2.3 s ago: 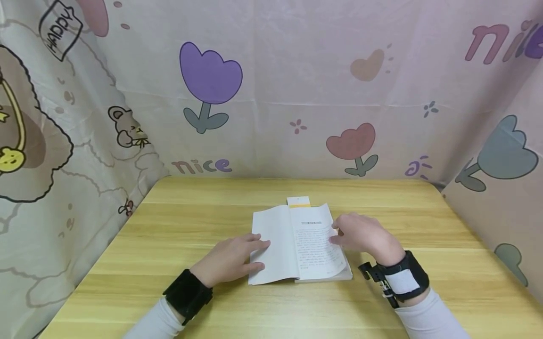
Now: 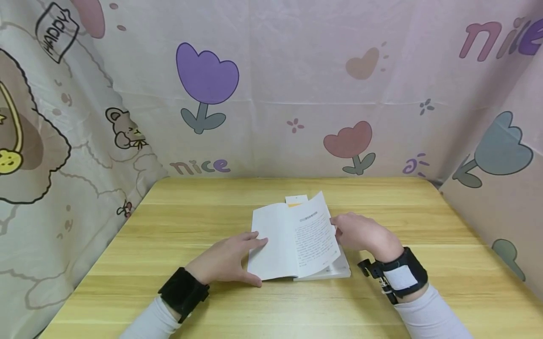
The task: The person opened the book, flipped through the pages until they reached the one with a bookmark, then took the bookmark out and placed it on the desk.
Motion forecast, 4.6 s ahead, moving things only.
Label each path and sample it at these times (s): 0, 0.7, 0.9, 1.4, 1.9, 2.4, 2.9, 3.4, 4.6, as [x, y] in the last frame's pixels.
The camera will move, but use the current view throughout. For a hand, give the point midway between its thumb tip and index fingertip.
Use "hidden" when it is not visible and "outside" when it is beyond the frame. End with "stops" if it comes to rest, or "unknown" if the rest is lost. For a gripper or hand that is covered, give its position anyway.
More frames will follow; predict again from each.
right hand: [329, 232] [330, 230] [330, 230] [329, 229] [326, 233] [321, 239] [319, 240] [318, 239] [313, 238]

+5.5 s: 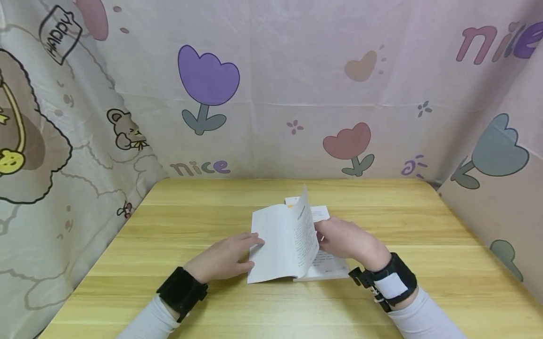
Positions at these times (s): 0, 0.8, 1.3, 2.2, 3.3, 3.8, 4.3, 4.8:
left hand: [252, 256] [252, 256] [252, 257] [249, 247] [262, 255] [262, 263] [263, 270] [262, 271]
right hand: [311, 243] [300, 245] [294, 246] [286, 251] [279, 260] [282, 260] [308, 245] [326, 246]

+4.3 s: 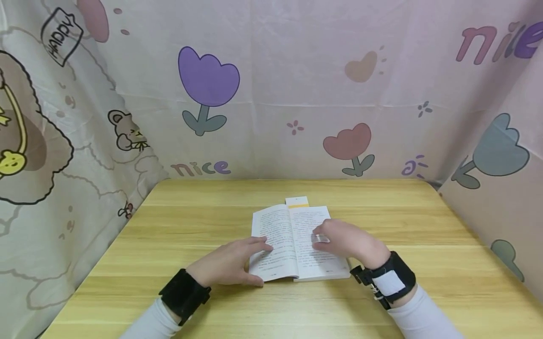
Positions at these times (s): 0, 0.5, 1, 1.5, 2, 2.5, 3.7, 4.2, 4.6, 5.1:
right hand: [308, 245] [326, 247] [330, 246] [328, 243] [327, 236] [328, 237] [308, 234] [304, 239] [300, 240] [296, 242]

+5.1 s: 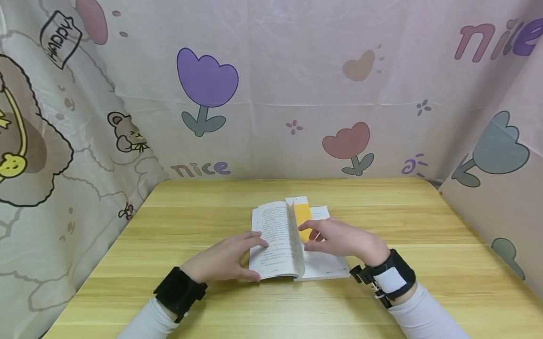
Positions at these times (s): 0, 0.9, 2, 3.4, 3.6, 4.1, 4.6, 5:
left hand: [258, 266] [256, 258] [262, 247] [262, 265] stops
right hand: [296, 242] [291, 245] [283, 252] [316, 243] [316, 244] [310, 239] [306, 228] [302, 225]

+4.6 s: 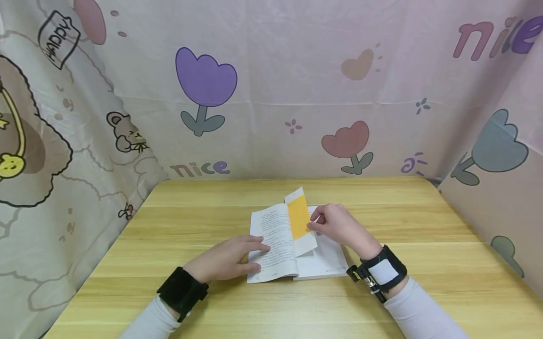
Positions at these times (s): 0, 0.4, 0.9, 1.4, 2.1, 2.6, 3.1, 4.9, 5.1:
yellow and white bookmark: [300, 220] [299, 219] [299, 219] [299, 219] [300, 219] [305, 215] [315, 209] [358, 210] [359, 212]
right hand: [305, 227] [302, 225] [302, 224] [302, 224] [303, 225] [308, 218] [319, 211] [364, 212] [367, 217]

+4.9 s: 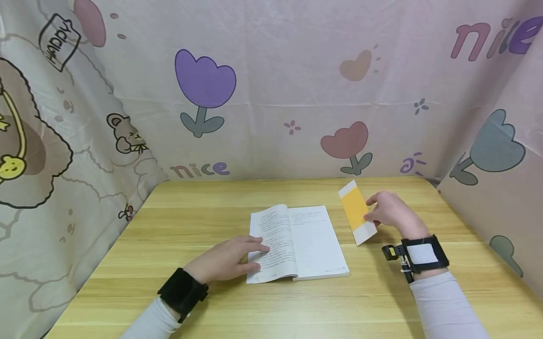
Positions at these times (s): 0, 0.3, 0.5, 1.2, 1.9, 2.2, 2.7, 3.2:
yellow and white bookmark: [356, 210] [358, 212] [359, 214] [360, 221] [360, 222] [361, 223] [361, 224] hidden
right hand: [363, 213] [366, 218] [368, 221] [371, 233] [374, 237] stops

